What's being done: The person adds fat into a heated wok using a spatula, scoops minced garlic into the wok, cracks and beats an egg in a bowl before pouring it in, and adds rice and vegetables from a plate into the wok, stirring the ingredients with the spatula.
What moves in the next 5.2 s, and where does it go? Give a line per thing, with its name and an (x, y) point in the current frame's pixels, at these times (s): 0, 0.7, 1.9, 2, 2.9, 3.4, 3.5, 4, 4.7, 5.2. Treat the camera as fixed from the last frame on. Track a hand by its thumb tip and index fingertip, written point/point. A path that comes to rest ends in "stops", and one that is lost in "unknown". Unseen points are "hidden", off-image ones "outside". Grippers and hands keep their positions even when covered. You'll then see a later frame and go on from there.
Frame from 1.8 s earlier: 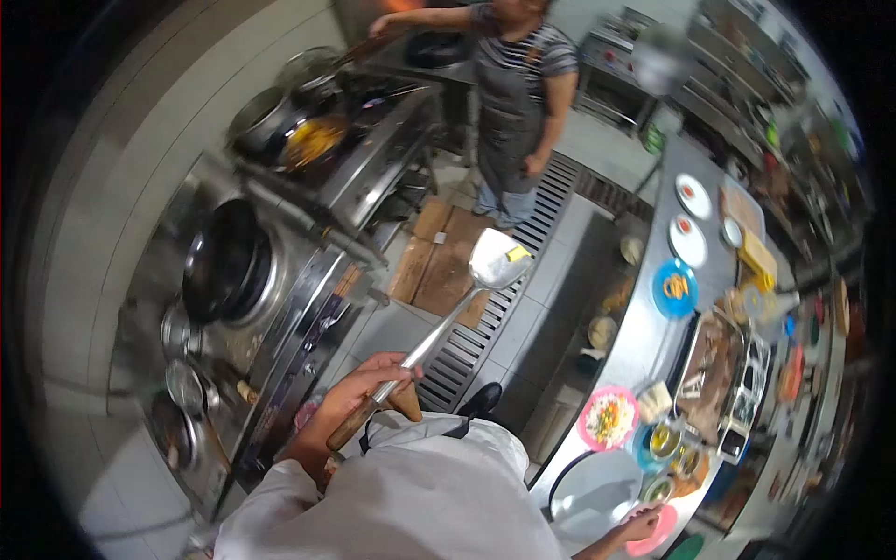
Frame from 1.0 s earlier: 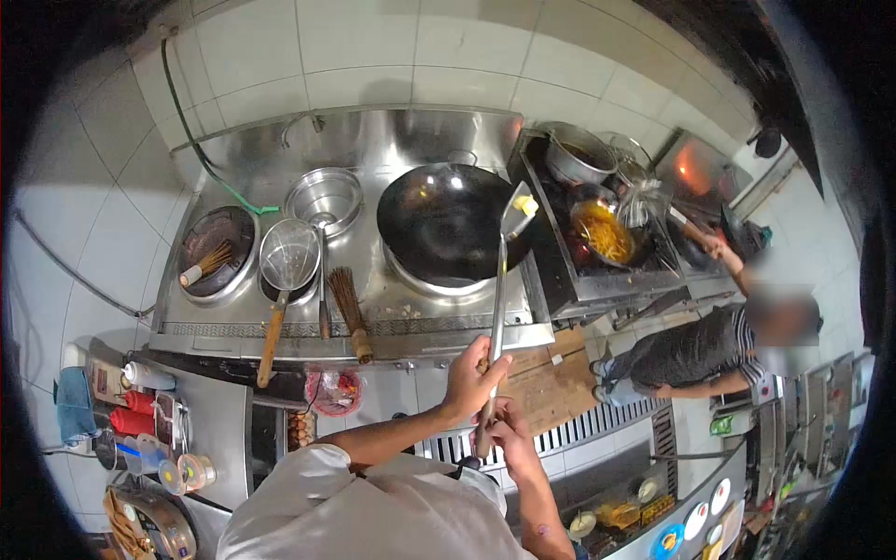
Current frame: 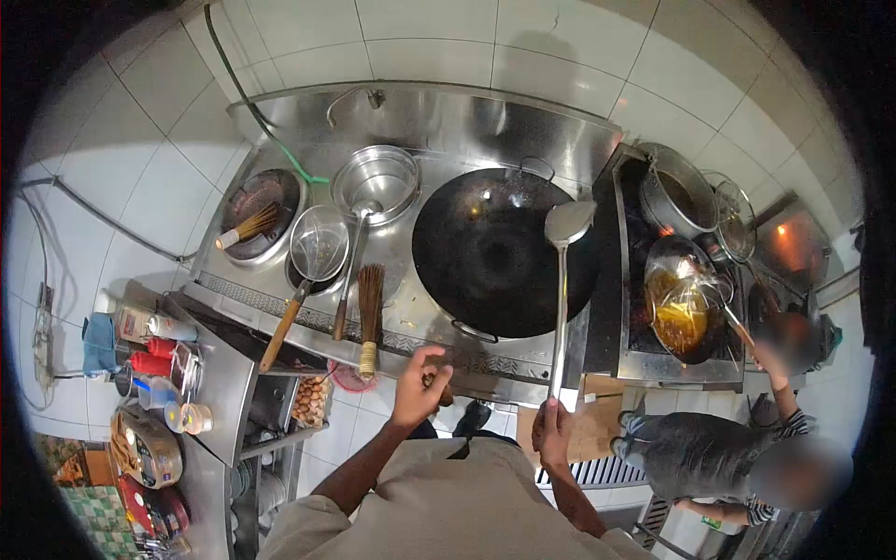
long metal wok spatula: (561, 308) (523, 326) (532, 326) (533, 326) (524, 297) (518, 288) (510, 291) (520, 298) (533, 295) (527, 283)
yellow piece of butter: hidden hidden (492, 268) (492, 268) (491, 252) (481, 252) (483, 251) (489, 244) (495, 244) (495, 231)
folded brown pot-holder pad: (431, 378) hidden hidden hidden hidden hidden hidden hidden (359, 429) (361, 446)
left hand: (451, 366)/(441, 350) (482, 335)/(472, 334) (389, 450)/(395, 438) (393, 446)/(399, 435) (401, 389)/(395, 389) (338, 530)/(367, 535) (328, 536)/(355, 538) (388, 406)/(381, 393) (380, 407)/(373, 406) (374, 425)/(372, 423)
right hand: (554, 396)/(543, 413) (526, 404)/(521, 421) (557, 376)/(536, 396) (555, 374)/(534, 394) (533, 335)/(527, 341) (539, 338)/(541, 335) (548, 337)/(550, 320) (544, 341)/(546, 326) (567, 342)/(566, 311) (552, 332)/(554, 304)

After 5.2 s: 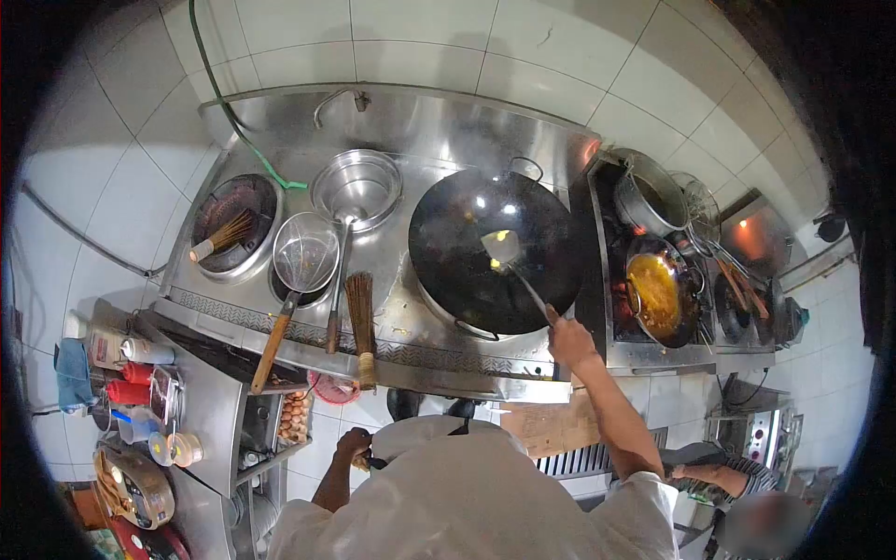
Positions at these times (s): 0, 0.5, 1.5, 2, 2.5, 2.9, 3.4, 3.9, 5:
long metal wok spatula: (526, 284) (510, 295) (520, 308) (545, 296) (525, 288) (532, 270) (541, 267) (541, 302) (540, 304)
yellow piece of butter: (501, 237) (481, 245) (475, 266) (516, 258) (493, 244) (496, 191) (520, 168) (507, 253) (508, 266)
right hand: (553, 329)/(553, 303) (545, 336)/(539, 313) (561, 338)/(553, 315) (570, 332)/(563, 312) (557, 325)/(554, 301) (570, 350)/(575, 325) (559, 356)/(566, 338) (583, 342)/(582, 324) (569, 324)/(566, 313)

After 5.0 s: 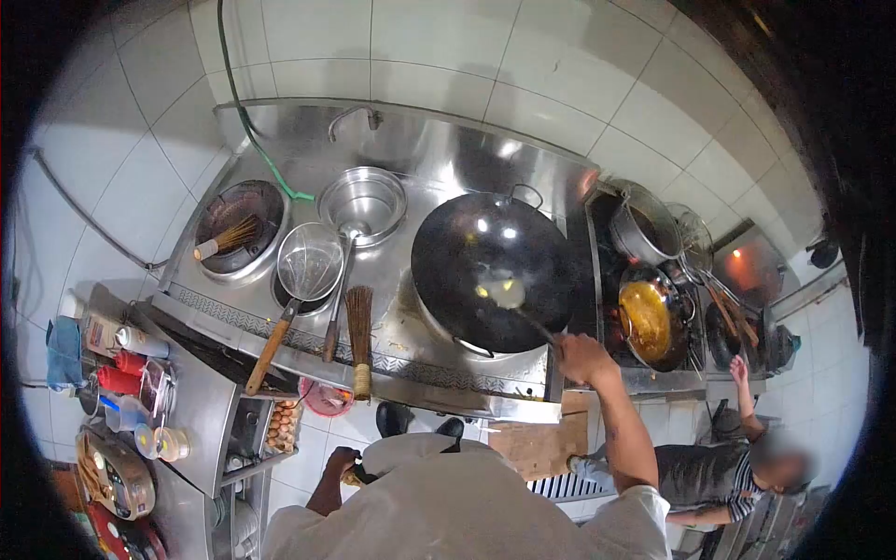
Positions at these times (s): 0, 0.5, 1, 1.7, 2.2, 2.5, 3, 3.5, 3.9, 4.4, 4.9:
long metal wok spatula: (535, 323) (496, 319) (532, 335) (504, 327) (529, 312) (517, 321) (526, 319) (509, 311) (517, 312) (526, 305) (520, 326)
yellow piece of butter: (507, 286) (475, 266) (509, 295) (480, 257) (508, 301) (484, 281) (474, 281) (495, 266) hidden hidden hidden
folded brown pot-holder pad: (351, 475) (348, 470) (351, 471) (352, 474) (352, 474) (351, 472) (351, 474) (353, 478) (357, 486) (380, 514) hidden
left hand: (360, 450)/(362, 452) (357, 449)/(358, 450) (364, 449)/(366, 449) (363, 452)/(366, 452) (360, 455)/(363, 450) (359, 453)/(363, 451) (359, 457)/(365, 456) (361, 458)/(363, 457) (362, 462)/(363, 462) (367, 493)/(366, 496) (371, 481)/(371, 478)
right hand: (562, 343)/(560, 334) (532, 347)/(532, 338) (557, 360)/(559, 353) (535, 349)/(534, 346) (557, 333)/(557, 327) (551, 344)/(549, 337) (548, 336)/(548, 326) (540, 334)/(539, 327) (550, 334)/(550, 329) (566, 342)/(569, 368) (558, 361)/(548, 372)

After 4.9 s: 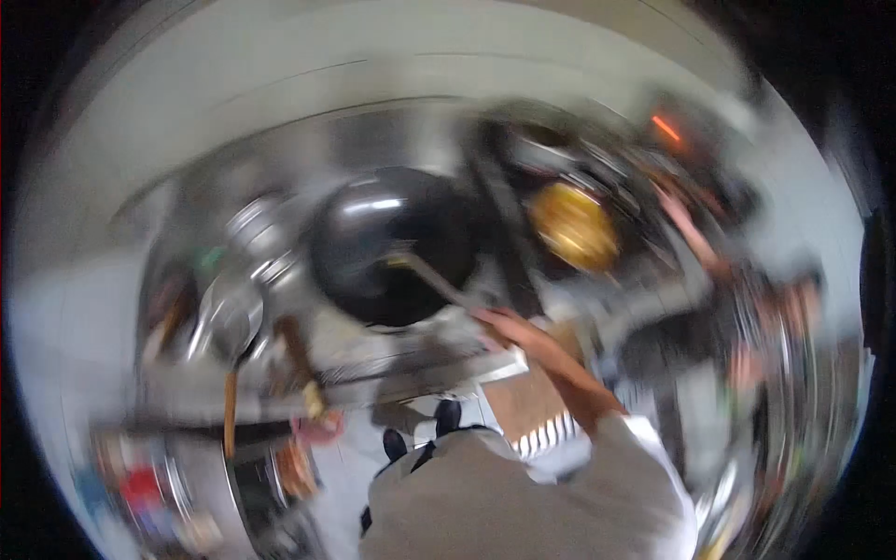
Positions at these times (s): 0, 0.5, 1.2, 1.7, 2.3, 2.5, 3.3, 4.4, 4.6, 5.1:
clear plastic tub of minced garlic: hidden outside outside outside (691, 537) (678, 534) (660, 520) (643, 495) (643, 494) (593, 503)
round blue-rimmed plastic lid: hidden outside outside outside (694, 538) (683, 542) (671, 552) (670, 481) (670, 474) (615, 473)
purple plastic spoon: hidden hidden hidden hidden hidden hidden (658, 527) (683, 513) (684, 506) (640, 517)
folded brown pot-holder pad: hidden hidden hidden hidden hidden (646, 532) (620, 538) (622, 513) (623, 521) (576, 538)
left hand: (375, 488)/(376, 484) (373, 446)/(377, 443) (526, 495)/(522, 494) (622, 503)/(615, 504) (691, 520)/(676, 507) (688, 530)/(679, 517) (683, 530)/(673, 527) (661, 464)/(657, 482) (657, 470)/(655, 479) (591, 492)/(600, 485)
right hand: (476, 307)/(475, 321) (520, 512)/(546, 502) outside outside (696, 537)/(693, 545) (680, 539)/(683, 553) (677, 559)/(674, 548) (681, 525)/(684, 526) (685, 514)/(684, 519) (643, 521)/(646, 521)

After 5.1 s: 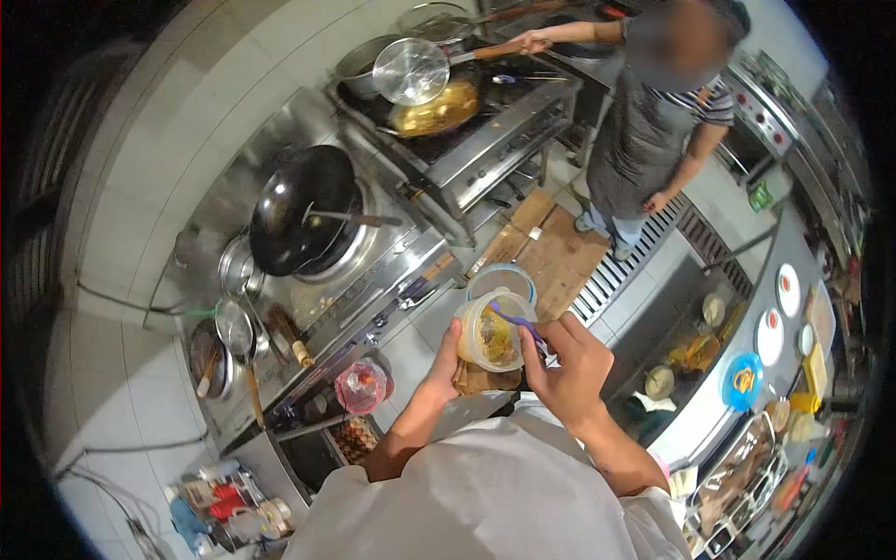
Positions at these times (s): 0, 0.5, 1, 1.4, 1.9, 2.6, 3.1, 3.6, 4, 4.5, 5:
clear plastic tub of minced garlic: (497, 330) (369, 319) (294, 309) (266, 321) (277, 314) (291, 340) (280, 348) (286, 323) (280, 320) (450, 308) (653, 367)
round blue-rimmed plastic lid: (501, 284) (357, 284) (279, 285) (249, 301) (261, 291) (271, 316) (259, 329) (254, 294) (280, 283) (463, 310) (663, 364)
purple plastic spoon: (521, 322) (350, 323) (272, 294) (283, 222) (253, 250) (192, 197) (242, 245) (274, 324) (266, 322) hidden hidden
folded brown pot-holder pad: (486, 379) (373, 365) (304, 347) (277, 345) (286, 336) (298, 357) (284, 362) (289, 351) (275, 357) (440, 362) (537, 385)
left hand: (449, 309)/(496, 307) (331, 311)/(372, 301) (270, 315)/(293, 299) (240, 333)/(260, 311) (251, 329)/(268, 306) (261, 359)/(275, 335) (252, 370)/(261, 343) (251, 324)/(275, 308) (248, 314)/(267, 302) (411, 308)/(459, 290) (576, 352)/(567, 348)
right hand: (532, 327)/(540, 327) (358, 315)/(367, 325) (276, 281)/(282, 291) (282, 209)/(295, 210) (257, 233)/(263, 237) (194, 195)/(196, 191) (242, 231)/(248, 234) (241, 300)/(231, 280) (267, 298)/(275, 269) (431, 345)/(452, 292) (638, 375)/(676, 333)

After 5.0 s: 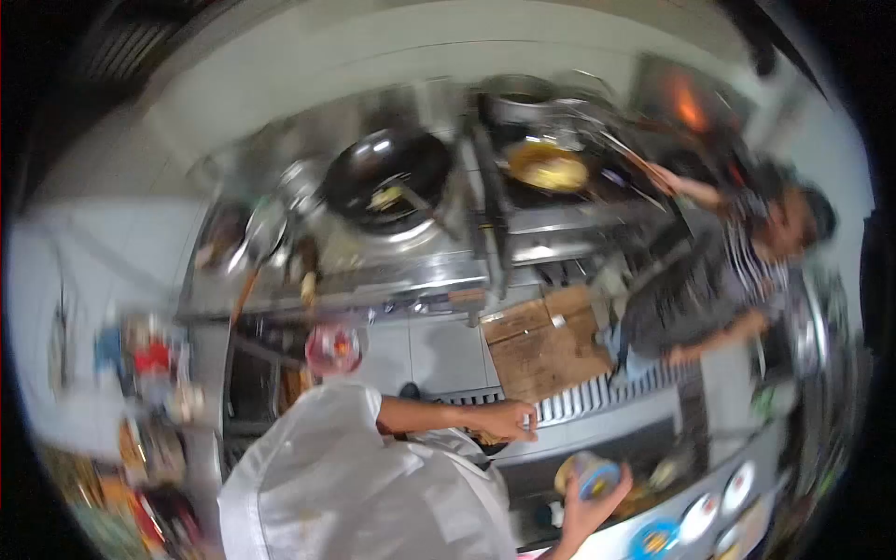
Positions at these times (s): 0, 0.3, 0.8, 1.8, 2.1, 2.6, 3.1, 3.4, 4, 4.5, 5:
long metal wok spatula: (427, 213) (427, 213) (427, 213) (427, 213) (427, 213) (391, 193) (389, 178) (397, 176) (380, 201) hidden hidden
clear plastic tub of minced garlic: (589, 479) (536, 449) (257, 356) (194, 361) (194, 361) (194, 361) (194, 361) (194, 361) (194, 361) (194, 361) hidden
round blue-rimmed plastic lid: (599, 480) (540, 447) (243, 354) (187, 357) (187, 357) (187, 357) (187, 357) (187, 357) (187, 357) hidden hidden
folded brown pot-holder pad: (487, 437) (424, 424) (252, 426) (256, 409) (282, 418) (306, 450) (327, 448) (325, 450) (288, 435) (289, 419) hidden
left hand: (536, 430)/(530, 422) (448, 417)/(444, 407) (252, 400)/(260, 404) (257, 395)/(261, 386) (284, 400)/(286, 397) (306, 422)/(306, 425) (320, 428)/(321, 432) (317, 440)/(318, 443) (290, 417)/(287, 422) (301, 406)/(297, 400) (303, 385)/(298, 381)
right hand: (574, 476)/(625, 461) (511, 450)/(550, 424) (231, 372)/(219, 339) (371, 328)/(369, 335) (437, 187)/(429, 209) (391, 167)/(392, 161) (389, 173)/(392, 171) (401, 172)/(398, 164) (403, 205)/(400, 220) (407, 372)/(423, 371) (367, 427)/(378, 429)

